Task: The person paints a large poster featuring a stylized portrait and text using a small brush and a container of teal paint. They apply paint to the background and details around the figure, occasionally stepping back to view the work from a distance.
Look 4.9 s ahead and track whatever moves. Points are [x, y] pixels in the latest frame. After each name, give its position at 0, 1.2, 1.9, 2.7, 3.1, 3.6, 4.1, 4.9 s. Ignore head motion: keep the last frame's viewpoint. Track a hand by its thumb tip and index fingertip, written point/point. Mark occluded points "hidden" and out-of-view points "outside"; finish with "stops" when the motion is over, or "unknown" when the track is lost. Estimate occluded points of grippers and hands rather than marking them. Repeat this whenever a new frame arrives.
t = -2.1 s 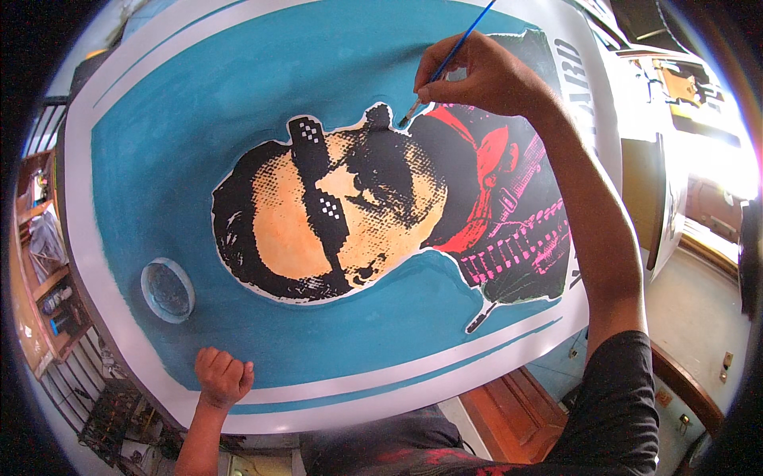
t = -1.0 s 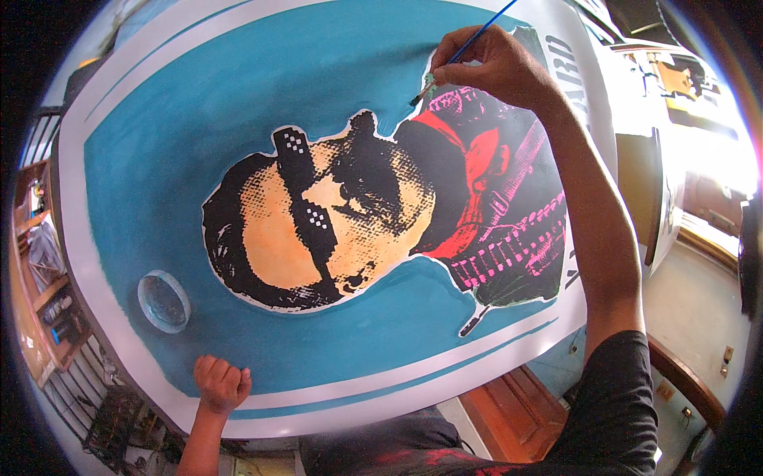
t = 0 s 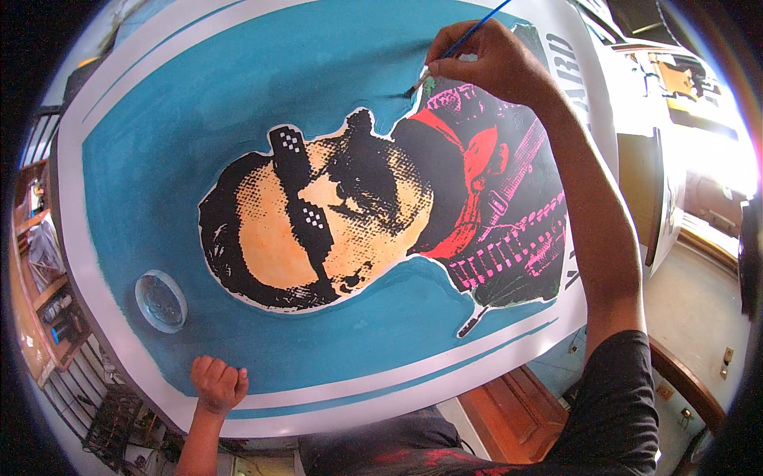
small blue-handled paintbrush: [459, 44] [438, 49] [528, 367] [443, 438] [448, 432] [413, 439] [374, 460] [353, 468]
left hand: [242, 367]/[229, 380] [242, 368]/[230, 381] [253, 346]/[238, 356] [207, 393]/[207, 389] [225, 418]/[223, 414] [211, 406]/[216, 406] [175, 398]/[179, 398] [166, 355]/[168, 355]
right hand: [432, 72]/[433, 66] [407, 79]/[411, 73] [539, 366]/[534, 367] [445, 427]/[440, 427] [446, 424]/[443, 423] [406, 432]/[407, 429] [373, 457]/[372, 454] [354, 464]/[350, 460]

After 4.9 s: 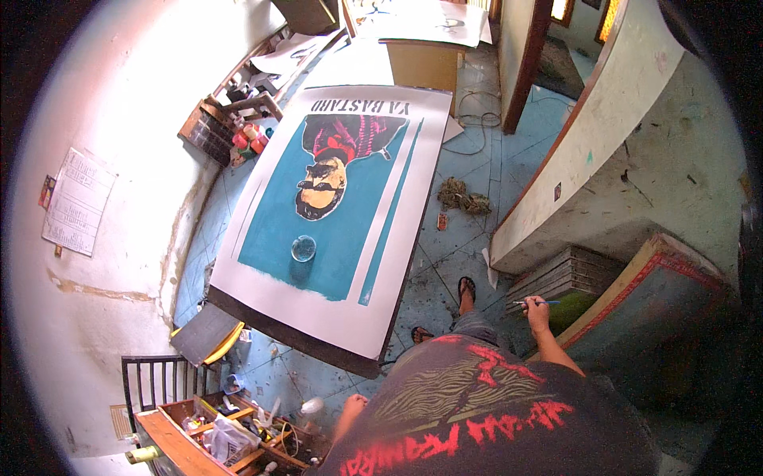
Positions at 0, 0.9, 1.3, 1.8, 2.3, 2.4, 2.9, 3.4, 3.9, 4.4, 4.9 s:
small blue-handled paintbrush: [535, 302] [513, 226] [497, 172] [481, 163] [502, 192] [501, 195] [493, 172] [500, 185] [506, 193] [513, 207] [514, 196]
left hand: [363, 399]/[366, 400] [318, 300]/[292, 299] [342, 288]/[316, 290] [371, 321]/[347, 325] [387, 339]/[368, 341] [390, 346]/[371, 348] [395, 305]/[390, 307] [418, 326]/[420, 336] [411, 334]/[410, 350] [399, 328]/[396, 339] [346, 285]/[321, 293]
right hand: [527, 297]/[524, 300] [502, 227]/[501, 227] [485, 172]/[485, 176] [475, 160]/[478, 165] [498, 187]/[500, 190] [498, 190]/[500, 194] [483, 174]/[485, 177] [495, 185]/[496, 189] [497, 194]/[498, 197] [503, 209]/[503, 210] [505, 197]/[505, 198]

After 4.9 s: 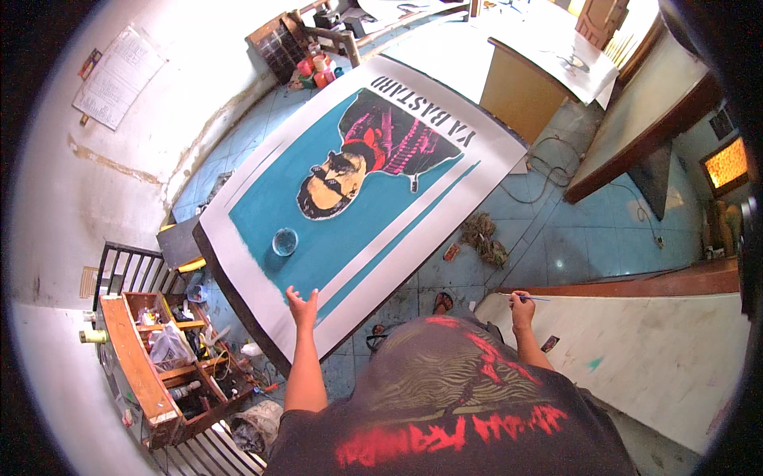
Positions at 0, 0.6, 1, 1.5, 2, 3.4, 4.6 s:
small blue-handled paintbrush: [522, 297] [534, 303] [535, 311] [541, 292] [559, 268] [619, 139] [476, 48]
clear cup of teal paint: [285, 243] [285, 243] [287, 242] [285, 240] [340, 192] [571, 89] [496, 61]
left hand: [315, 291]/[290, 287] [290, 258]/[255, 253] [301, 253]/[266, 245] [301, 248]/[267, 240] [349, 212]/[310, 197] [567, 115]/[553, 86] [501, 77]/[474, 72]
right hand: [513, 293]/[513, 293] [526, 296]/[521, 293] [528, 304]/[524, 301] [533, 284]/[529, 281] [553, 255]/[548, 254] [615, 134]/[614, 134] [496, 58]/[480, 53]

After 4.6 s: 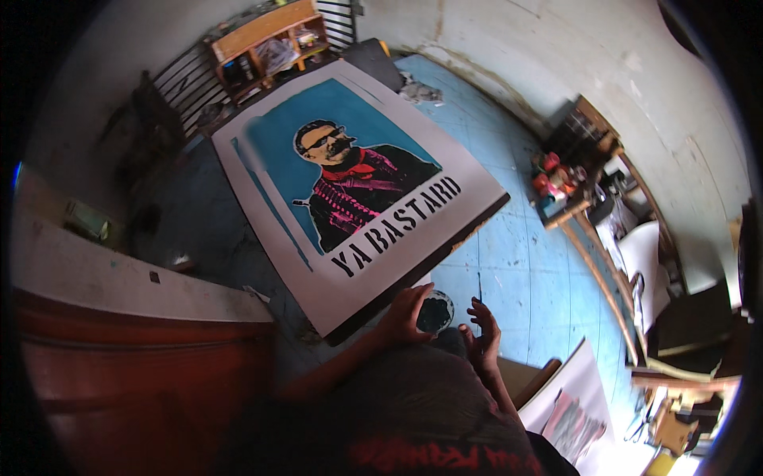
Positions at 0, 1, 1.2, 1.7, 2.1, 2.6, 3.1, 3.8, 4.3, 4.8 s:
small blue-handled paintbrush: [480, 297] [470, 245] [495, 255] [529, 299] [511, 287] [521, 300] [509, 290] [511, 293] stops
clear cup of teal paint: [434, 312] [428, 282] [401, 300] [380, 318] [388, 312] [385, 311] [384, 311] [391, 312] stops
left hand: [434, 333]/[430, 284] [442, 301]/[406, 266] [419, 315]/[378, 285] [399, 332]/[355, 308] [405, 328]/[364, 299] [404, 326]/[362, 299] [403, 326]/[362, 298] [408, 326]/[369, 297] stops
right hand: [459, 325]/[474, 304] [467, 280]/[466, 250] [486, 263]/[490, 246] [522, 296]/[525, 295] [510, 289]/[510, 287] [517, 296]/[517, 296] [510, 294]/[510, 293] [510, 301]/[512, 299] [511, 301]/[512, 299] [510, 307]/[512, 302]

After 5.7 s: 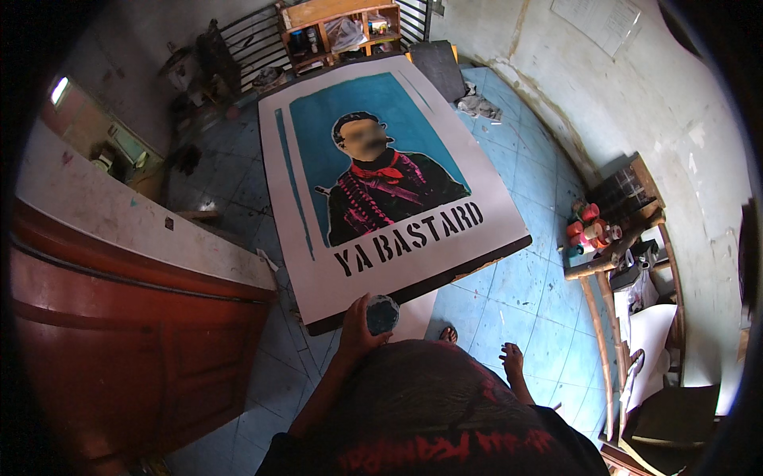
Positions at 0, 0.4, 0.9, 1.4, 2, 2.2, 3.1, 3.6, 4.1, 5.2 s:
small blue-handled paintbrush: [505, 337] [506, 337] [508, 343] [505, 337] [504, 337] [504, 336] [506, 354] [526, 378] [562, 378] [566, 301]
clear cup of teal paint: [380, 315] [381, 314] [380, 312] [376, 315] [375, 315] [375, 315] [383, 314] [427, 307] [500, 306] [448, 267]
right hand: [507, 344]/[502, 345] [509, 348]/[504, 347] [508, 348]/[503, 347] [506, 345]/[503, 344] [506, 342]/[501, 344] [507, 342]/[501, 345] [510, 351]/[504, 351] [527, 375]/[527, 376] [564, 375]/[560, 377] [567, 297]/[564, 299]

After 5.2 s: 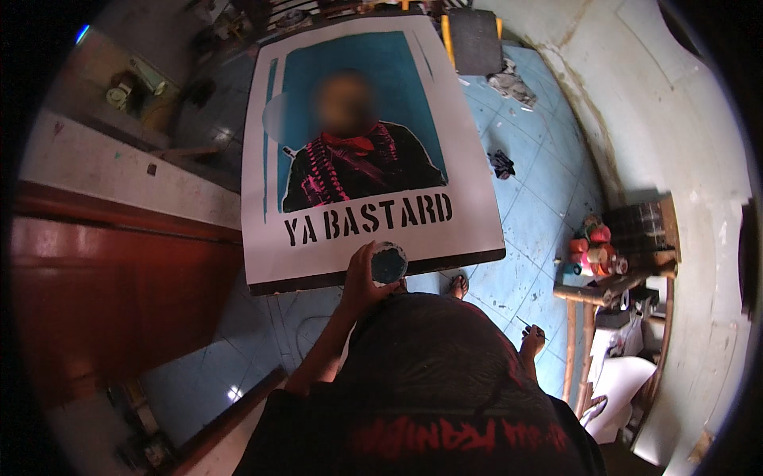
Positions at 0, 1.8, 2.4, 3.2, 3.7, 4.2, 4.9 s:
small blue-handled paintbrush: [532, 328] [406, 270] [410, 271] [402, 261] [416, 199] [348, 139] [314, 134]
clear cup of teal paint: [386, 264] [360, 252] [361, 246] [354, 255] [353, 284] [352, 322] [366, 353]
left hand: [397, 285]/[372, 242] [374, 275]/[333, 236] [373, 269]/[332, 228] [368, 278]/[326, 237] [372, 300]/[325, 272] [372, 331]/[325, 322] [384, 355]/[347, 353]
right hand: [533, 325]/[531, 325] [394, 269]/[391, 264] [394, 269]/[392, 266] [401, 258]/[396, 259] [426, 199]/[417, 199] [342, 135]/[344, 137] [308, 139]/[309, 138]

